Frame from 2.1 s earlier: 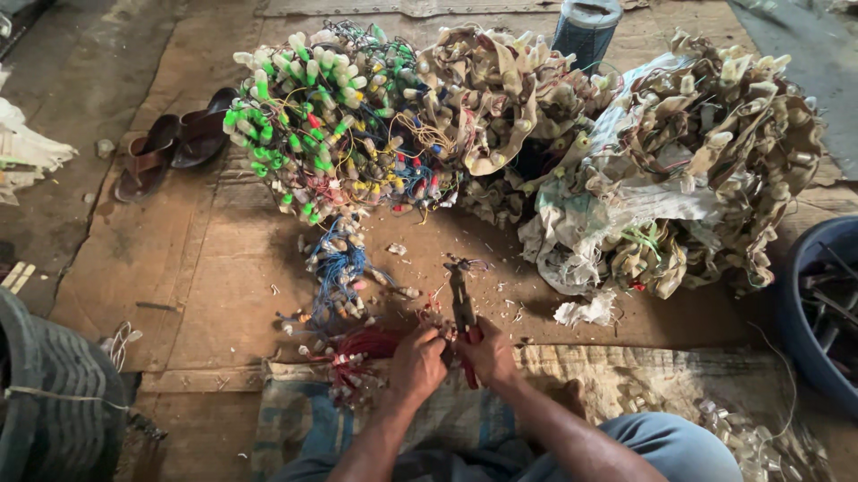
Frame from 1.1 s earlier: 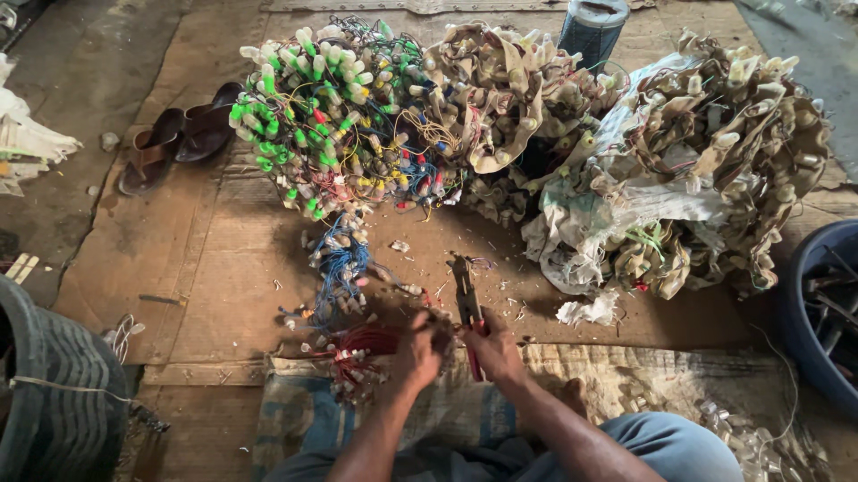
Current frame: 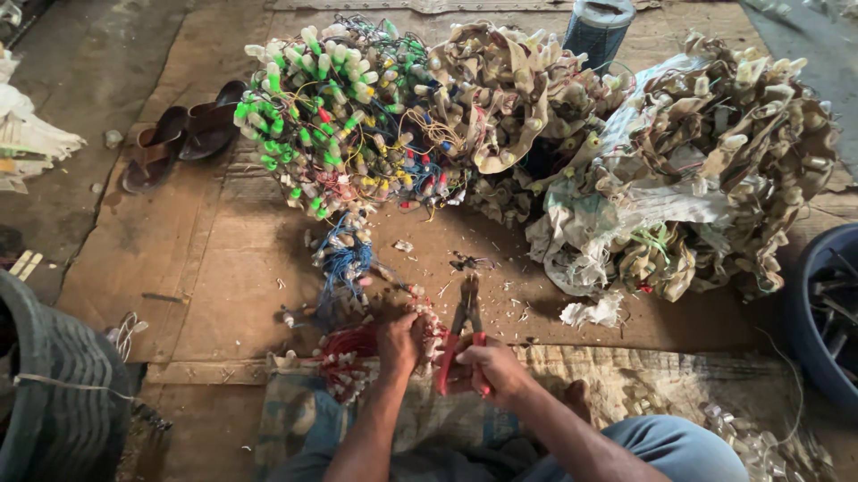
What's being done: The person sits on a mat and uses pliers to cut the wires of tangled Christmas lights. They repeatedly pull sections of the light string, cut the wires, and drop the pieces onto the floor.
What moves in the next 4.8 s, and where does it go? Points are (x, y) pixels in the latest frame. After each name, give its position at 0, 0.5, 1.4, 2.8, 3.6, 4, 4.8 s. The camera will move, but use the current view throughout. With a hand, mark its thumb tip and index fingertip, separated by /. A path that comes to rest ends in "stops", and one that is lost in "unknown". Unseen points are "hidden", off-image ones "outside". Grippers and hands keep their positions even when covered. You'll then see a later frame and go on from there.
red-handled pliers: (466, 319) (474, 336) (469, 339) (474, 316) (466, 318) (458, 334) (459, 347)
left hand: (423, 316)/(420, 319) (417, 320)/(417, 310) (413, 326)/(416, 316) (377, 299)/(380, 302) (388, 311)/(393, 304) (400, 310)/(392, 306) (423, 316)/(421, 301)
right hand: (462, 357)/(455, 348) (486, 350)/(485, 343) (487, 350)/(484, 350) (471, 339)/(479, 349) (466, 342)/(471, 345) (461, 364)/(463, 363) (461, 372)/(465, 373)

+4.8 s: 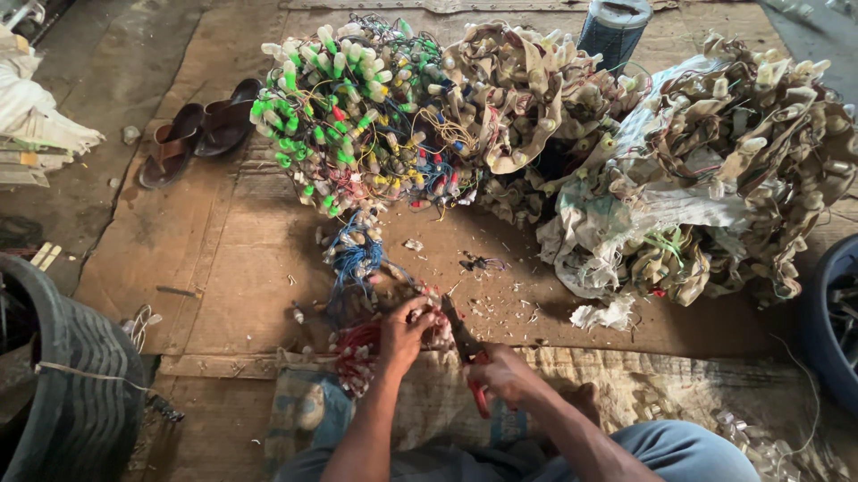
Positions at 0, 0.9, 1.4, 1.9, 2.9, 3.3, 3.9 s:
red-handled pliers: (468, 347) (471, 317) (463, 297) (480, 292) (450, 334) (449, 334) (448, 327)
left hand: (432, 316)/(430, 301) (441, 333)/(439, 307) (439, 342)/(444, 325) (446, 327)/(450, 315) (411, 305)/(411, 304) (402, 303)/(410, 311) (403, 305)/(402, 313)
right hand: (469, 372)/(474, 372) (465, 348)/(470, 333) (454, 321)/(459, 314) (467, 314)/(469, 309) (453, 354)/(456, 340) (461, 346)/(460, 325) (452, 338)/(451, 322)

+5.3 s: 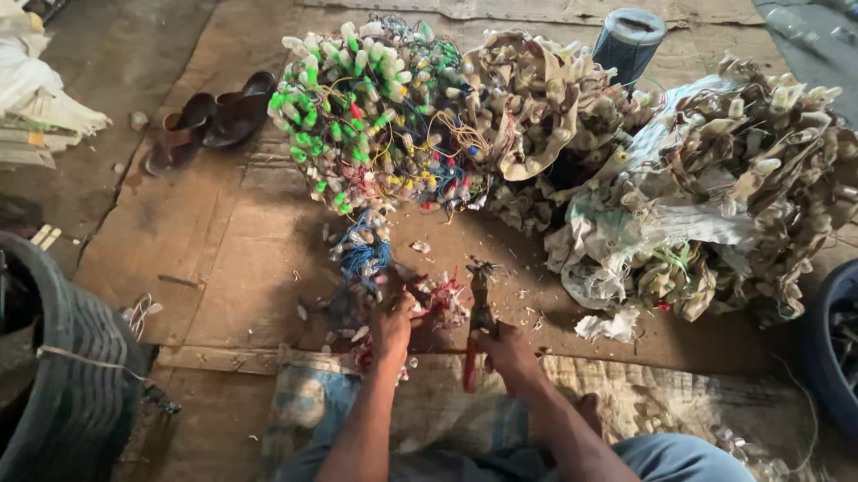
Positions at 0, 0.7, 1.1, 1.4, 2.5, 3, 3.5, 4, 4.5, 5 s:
red-handled pliers: (481, 317) (528, 365) (516, 349) (493, 359) (482, 363) stops
red-wired string light bundle: (395, 321) (407, 325) (404, 337) (401, 331) (367, 344) stops
left hand: (409, 297)/(414, 299) (434, 311)/(430, 300) (465, 337)/(467, 330) (430, 302)/(425, 290) (439, 320)/(437, 328) (439, 332)/(435, 329) (432, 333)/(441, 325) (433, 332)/(440, 325) (435, 335)/(440, 325) (445, 331)/(442, 326)
right hand: (471, 326)/(473, 335) (523, 375)/(513, 371) (508, 369)/(502, 364) (493, 387)/(486, 379) (488, 383)/(479, 353) (490, 381)/(484, 354) (504, 383)/(490, 345) (502, 369)/(494, 348) (502, 374)/(486, 341) (478, 372)/(486, 368)

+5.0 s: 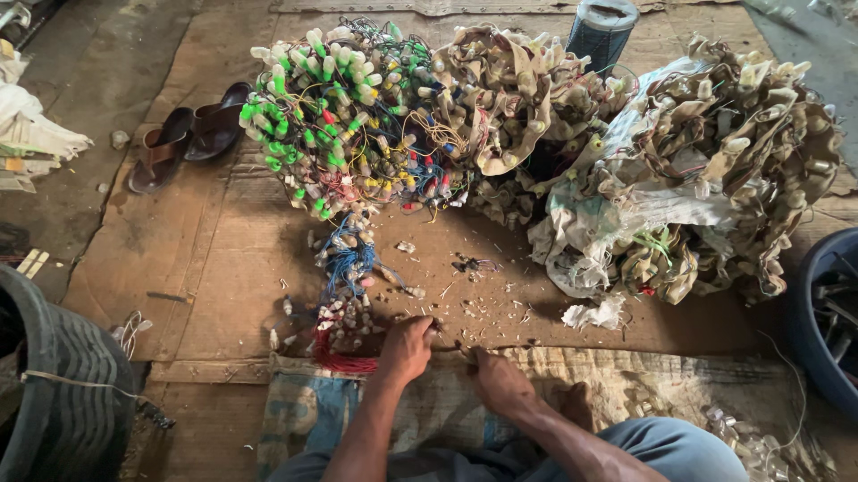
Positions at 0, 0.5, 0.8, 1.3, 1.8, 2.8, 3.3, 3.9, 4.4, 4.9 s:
red-handled pliers: (473, 357) (480, 333) (482, 333) (471, 345) (470, 353) (470, 348) (469, 348) (465, 350) (470, 350) (495, 322)
left hand: (434, 330)/(432, 326) (426, 315)/(425, 310) (405, 314)/(402, 306) (426, 319)/(429, 311) (419, 344)/(422, 334) (433, 325)/(428, 324) (439, 329)/(432, 333) (434, 335)/(440, 319) (439, 341)/(440, 329) (435, 332)/(437, 322)
right hand: (468, 369)/(477, 365) (474, 345)/(485, 346) (475, 348)/(486, 350) (470, 367)/(474, 369) (469, 373)/(476, 360) (490, 368)/(480, 340) (487, 363)/(480, 343) (454, 359)/(463, 358) (473, 367)/(478, 360) (489, 331)/(499, 332)

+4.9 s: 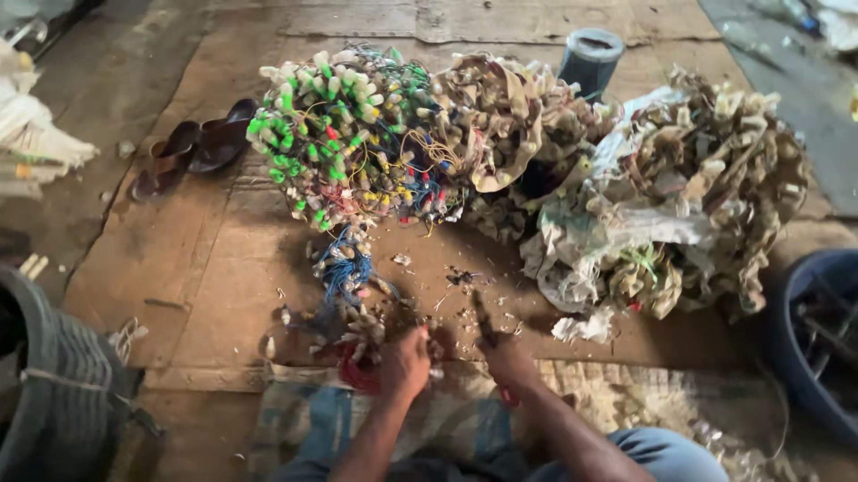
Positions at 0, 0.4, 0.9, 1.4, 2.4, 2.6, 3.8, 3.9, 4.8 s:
red-handled pliers: (487, 331) (470, 336) (471, 329) (447, 358) (463, 332) (474, 327) (486, 318) (493, 314) (463, 342)
red-wired string light bundle: (367, 355) (375, 348) (375, 355) (377, 351) (372, 349) (373, 350) (374, 350) (374, 348) (380, 340)
left hand: (428, 338)/(430, 328) (404, 313)/(405, 322) (430, 347)/(425, 343) (425, 339)/(428, 336) (436, 334)/(432, 340) (442, 341)/(439, 333) (424, 330)/(423, 328) (423, 328)/(422, 327) (404, 310)/(409, 302)
right hand: (481, 339)/(490, 341) (464, 348)/(469, 356) (467, 346)/(475, 350) (447, 372)/(445, 367) (460, 351)/(451, 348) (468, 344)/(458, 339) (475, 331)/(476, 331) (483, 325)/(483, 326) (469, 355)/(470, 341)

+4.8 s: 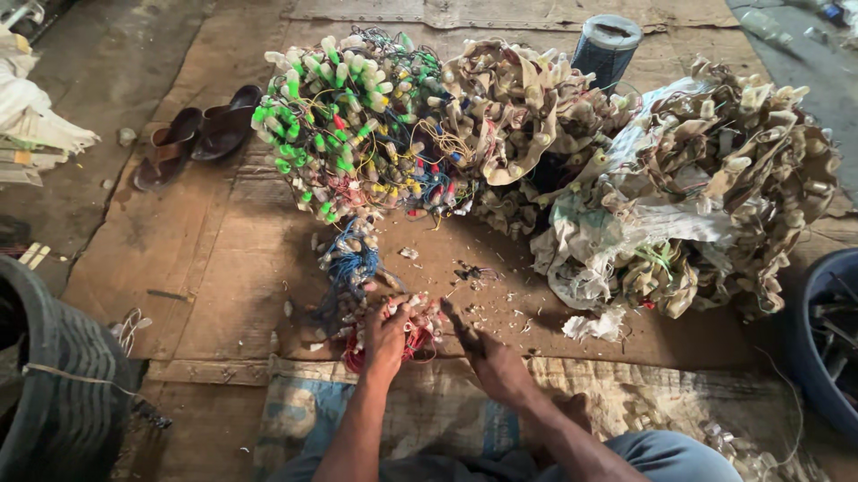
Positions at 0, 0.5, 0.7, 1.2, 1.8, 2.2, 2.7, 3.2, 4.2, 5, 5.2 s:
red-handled pliers: (469, 339) (466, 343) (465, 343) (459, 336) (479, 342) (477, 327) (488, 327) (501, 325) (462, 342) (492, 305) (484, 308)
left hand: (408, 306)/(414, 298) (421, 310)/(426, 302) (424, 312)/(428, 306) (418, 314)/(421, 307) (452, 334)/(452, 331) (426, 309)/(425, 321) (412, 302)/(414, 317) (434, 332)/(436, 318) (442, 342)/(447, 339) (442, 342)/(439, 329) (456, 336)/(458, 325)
right hand: (476, 352)/(477, 337) (470, 356)/(475, 346) (469, 356)/(476, 349) (466, 355)/(461, 326) (476, 337)/(480, 352) (473, 339)/(482, 347) (481, 340)/(485, 349) (492, 334)/(486, 331) (456, 343)/(464, 319) (472, 325)/(479, 318) (466, 321)/(472, 313)

